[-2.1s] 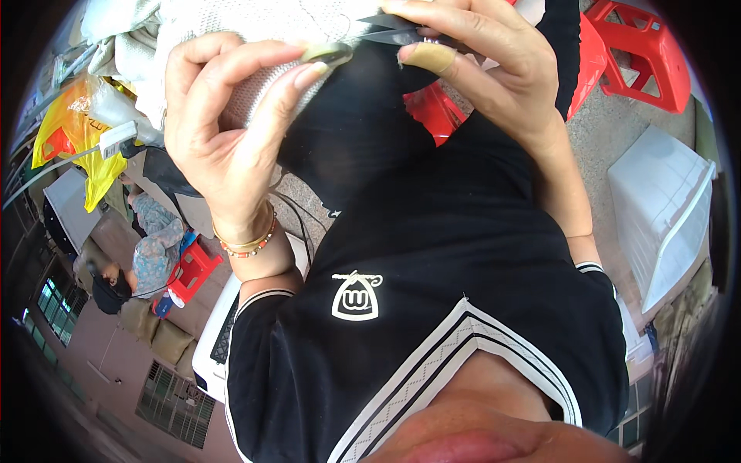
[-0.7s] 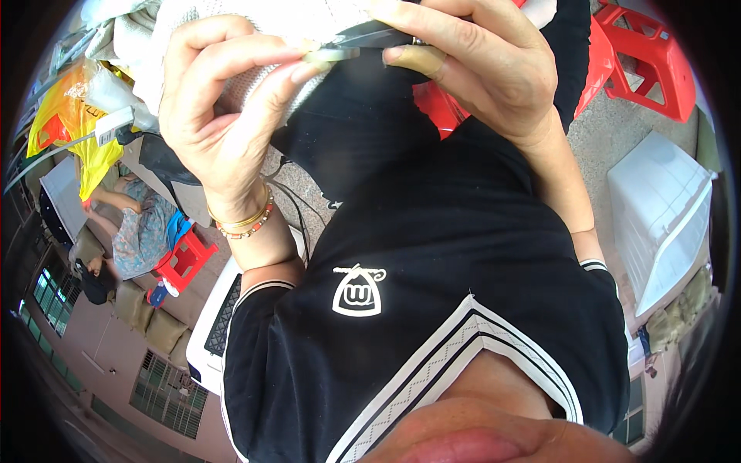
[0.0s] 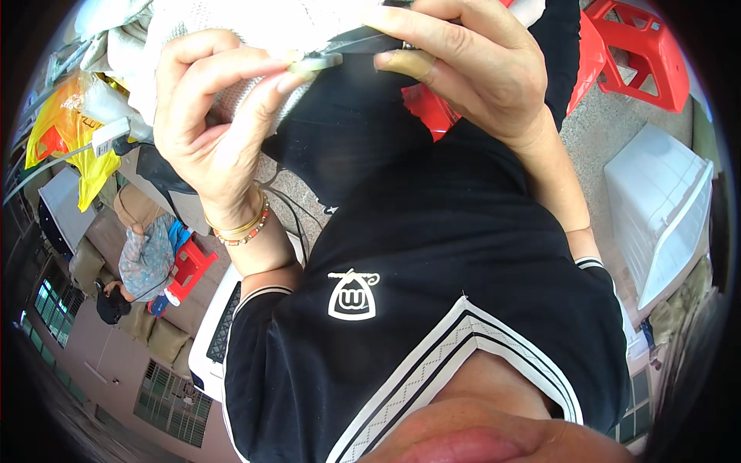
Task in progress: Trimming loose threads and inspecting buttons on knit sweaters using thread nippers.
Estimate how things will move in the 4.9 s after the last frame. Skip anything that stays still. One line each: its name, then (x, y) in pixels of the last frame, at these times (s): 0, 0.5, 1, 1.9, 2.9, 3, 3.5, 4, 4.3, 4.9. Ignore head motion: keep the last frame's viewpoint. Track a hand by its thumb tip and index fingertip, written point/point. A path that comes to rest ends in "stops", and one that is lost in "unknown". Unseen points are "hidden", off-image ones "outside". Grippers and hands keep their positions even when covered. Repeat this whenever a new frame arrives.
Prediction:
black metal thread nippers: (373, 42) (345, 43) (430, 9) (390, 105) (418, 74) (407, 66) (331, 67) (382, 67) (370, 70) (350, 88)
white knit buttoned sweater: (272, 21) (254, 26) (269, 1) (255, 67) (257, 30) (250, 35) (241, 31) (244, 47) (250, 52) (249, 61)
left hand: (293, 81)/(272, 58) (286, 74)/(261, 54) (312, 91)/(284, 60) (181, 152)/(171, 138) (292, 80)/(283, 67) (271, 79)/(262, 67) (270, 66)/(247, 53) (292, 108)/(265, 76) (287, 115)/(264, 91) (273, 119)/(265, 98)
right hand: (390, 66)/outside (365, 68)/(335, 2) (404, 46)/outside (389, 82)/(363, 66) (403, 115)/(378, 12) (402, 112)/(369, 9) (345, 79)/(313, 29) (392, 102)/(359, 25) (382, 102)/(344, 28) (366, 114)/(331, 39)

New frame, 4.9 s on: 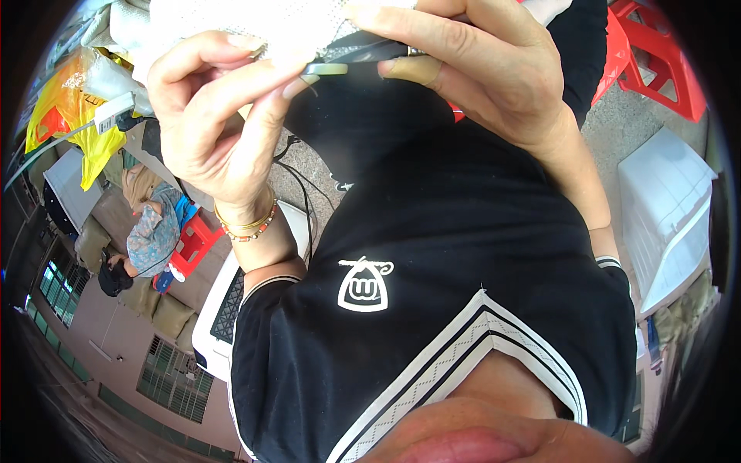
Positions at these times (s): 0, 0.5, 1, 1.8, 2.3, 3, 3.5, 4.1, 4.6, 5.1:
black metal thread nippers: (384, 47) (386, 48) (370, 49) (461, 44) outside (371, 19) (350, 20) (352, 22) (351, 27) (331, 32)
white knit buttoned sweater: (266, 19) (269, 19) (273, 15) (240, 11) (230, 11) (246, 7) (244, 5) (249, 2) (260, 5) (252, 7)
left hand: (291, 83)/(284, 57) (292, 82)/(285, 56) (297, 82)/(276, 64) (171, 126)/(160, 118) (168, 94)/(151, 73) (255, 55)/(225, 37) (249, 54)/(211, 39) (249, 56)/(213, 40) (256, 57)/(219, 40) (255, 59)/(222, 43)
right hand: (399, 79)/outside (404, 81)/(366, 3) (389, 76)/(350, 8) (445, 29)/(427, 3) (434, 20)/outside (390, 60)/outside (380, 59)/outside (375, 60)/outside (374, 60)/outside (358, 61)/outside

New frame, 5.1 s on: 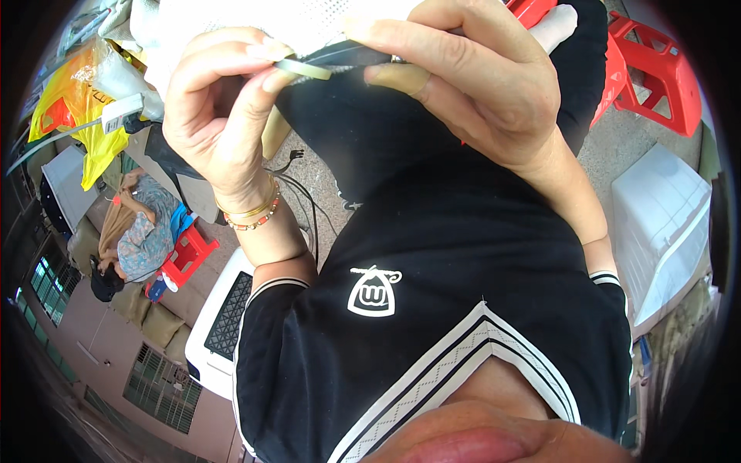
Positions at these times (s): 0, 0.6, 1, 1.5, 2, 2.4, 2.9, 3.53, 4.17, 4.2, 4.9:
black metal thread nippers: (368, 54) (383, 50) (369, 54) (449, 13) (448, 35) (493, 53) (463, 67) (438, 58) (451, 83) (456, 83) (479, 58)
white knit buttoned sweater: (289, 19) (285, 18) (283, 18) (278, 25) (285, 41) (340, 29) (330, 17) (344, 23) (321, 36) (323, 40) (320, 33)
right hand: (389, 85)/(358, 17) (394, 82)/(371, 4) (382, 89)/(356, 6) (429, 58)/outside (438, 77)/outside (472, 91)/(482, 11) (452, 97)/(456, 17) (432, 76)/(430, 12) (429, 93)/(419, 64) (427, 90)/(418, 62) (428, 108)/(418, 46)

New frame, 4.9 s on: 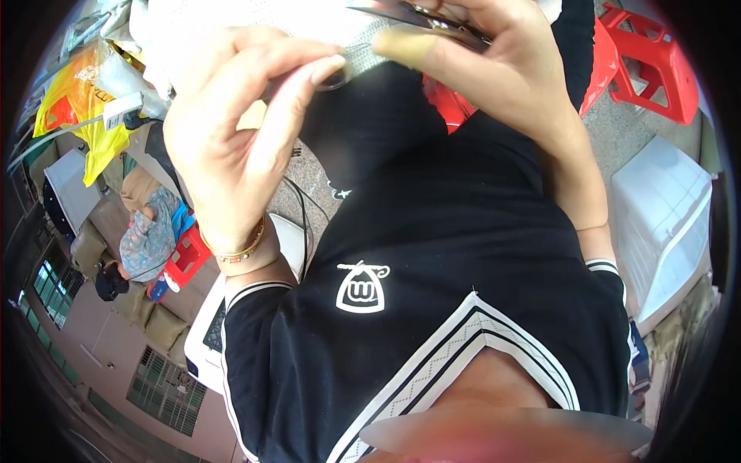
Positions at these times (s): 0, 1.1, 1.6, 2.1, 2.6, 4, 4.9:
black metal thread nippers: (426, 21) (414, 69) (381, 75) (375, 77) (369, 79) (430, 57) (488, 58)
white knit buttoned sweater: (289, 19) (291, 35) (288, 40) (288, 40) (290, 41) (290, 51) outside
left hand: (323, 72)/(323, 55) (313, 91)/(310, 70) (308, 94)/(316, 75) (304, 95)/(312, 77) (302, 94)/(312, 77) (220, 73)/(205, 40) (315, 48)/(298, 8)
right hand: (383, 70)/(368, 17) (419, 95)/(396, 32) (401, 96)/(375, 39) (398, 96)/(370, 40) (392, 95)/(365, 44) (411, 88)/(397, 17) (481, 94)/outside

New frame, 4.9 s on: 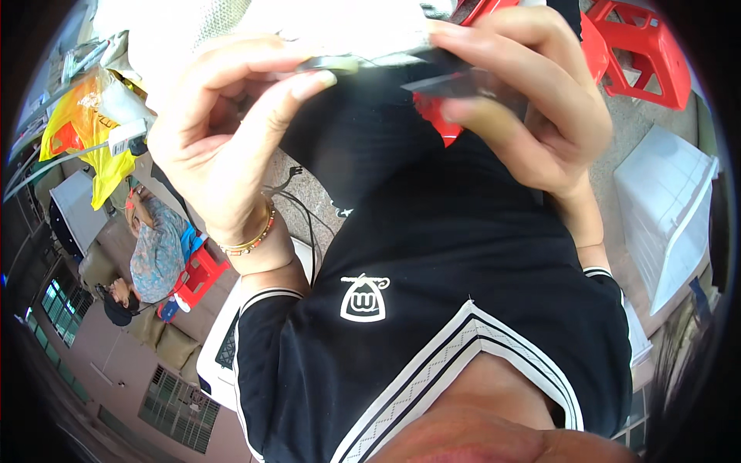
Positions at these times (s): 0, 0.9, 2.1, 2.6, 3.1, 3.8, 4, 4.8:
black metal thread nippers: (463, 79) (389, 86) (373, 92) (365, 90) (362, 96) (339, 67) (394, 68) (463, 11)
white knit buttoned sweater: (318, 23) (305, 49) (309, 58) (309, 57) (307, 63) (297, 37) (312, 47) outside
left hand: (300, 84)/(279, 49) (274, 106)/(257, 79) (276, 119)/(236, 91) (276, 114)/(237, 88) (278, 118)/(235, 92) (274, 94)/(233, 67) (284, 101)/(247, 73) outside
right hand: (460, 115)/(444, 19) (413, 112)/(374, 50) (415, 127)/(369, 70) (375, 72)/(348, 52) (381, 69)/(351, 56) (388, 64)/(344, 22) (388, 81)/(356, 27) (401, 39)/outside

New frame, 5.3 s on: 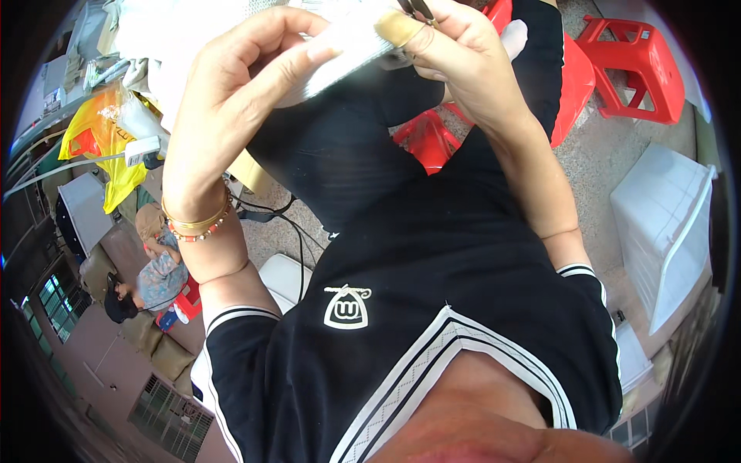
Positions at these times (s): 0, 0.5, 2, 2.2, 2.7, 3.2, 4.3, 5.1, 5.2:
black metal thread nippers: (419, 12) hidden (601, 15) outside (647, 35) hidden (613, 137) (542, 84) (542, 85)
white knit buttoned sweater: (330, 35) outside (277, 23) (240, 27) outside hidden hidden hidden hidden
white knit sweater: hidden hidden hidden hidden hidden hidden outside (207, 4) outside
left hand: (308, 51)/(314, 35) (212, 71)/(217, 39) (154, 82)/(166, 66) unknown
right hand: (387, 17)/(371, 25) (640, 24)/(627, 17) (585, 4)/outside unknown

